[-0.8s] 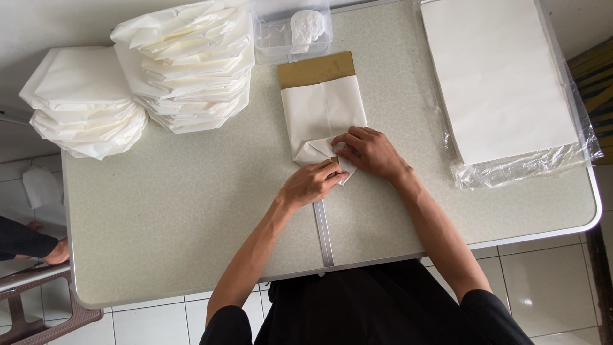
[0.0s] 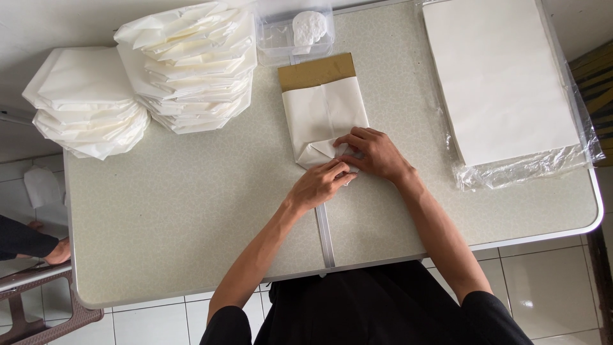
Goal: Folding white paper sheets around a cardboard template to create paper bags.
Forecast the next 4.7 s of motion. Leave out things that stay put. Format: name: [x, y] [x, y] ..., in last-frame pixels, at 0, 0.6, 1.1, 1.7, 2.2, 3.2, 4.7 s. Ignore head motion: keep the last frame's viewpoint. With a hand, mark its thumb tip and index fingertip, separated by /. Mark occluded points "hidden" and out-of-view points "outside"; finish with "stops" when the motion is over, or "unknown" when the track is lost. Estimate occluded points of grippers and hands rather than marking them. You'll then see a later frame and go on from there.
left hand: [347, 179]/[350, 178] [343, 170]/[348, 171] [344, 163]/[347, 154] [335, 155]/[320, 125] [331, 152]/[325, 151] [325, 183]/[322, 178] [328, 161]/[327, 131]
right hand: [340, 160]/[337, 145] [340, 159]/[337, 145] [343, 147]/[338, 144] [340, 153]/[337, 145] [336, 180]/[336, 147] [352, 176]/[348, 173] [344, 165]/[343, 161]

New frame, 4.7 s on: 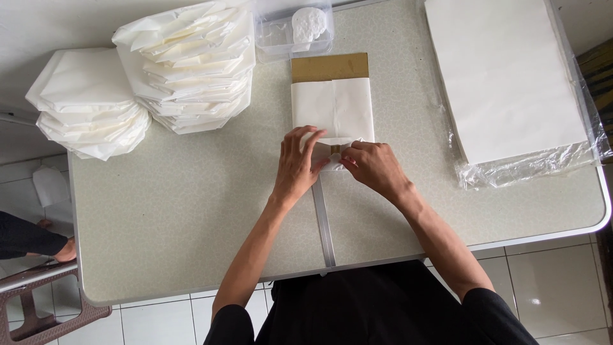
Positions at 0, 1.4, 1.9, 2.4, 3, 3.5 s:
white paper bag on cardboard template: [332, 113] [331, 112] [331, 110] [335, 110] [369, 95] [324, 76]
left hand: [329, 159]/[327, 129] [324, 161]/[320, 163] [325, 168]/[291, 120] [323, 172]/[295, 132] [329, 159]/[317, 141] [295, 135]/[297, 134]
right hand: [345, 163]/[344, 159] [344, 160]/[342, 151] [363, 127]/[371, 102] [377, 118]/[385, 98] [383, 106]/[384, 116] [343, 135]/[346, 122]

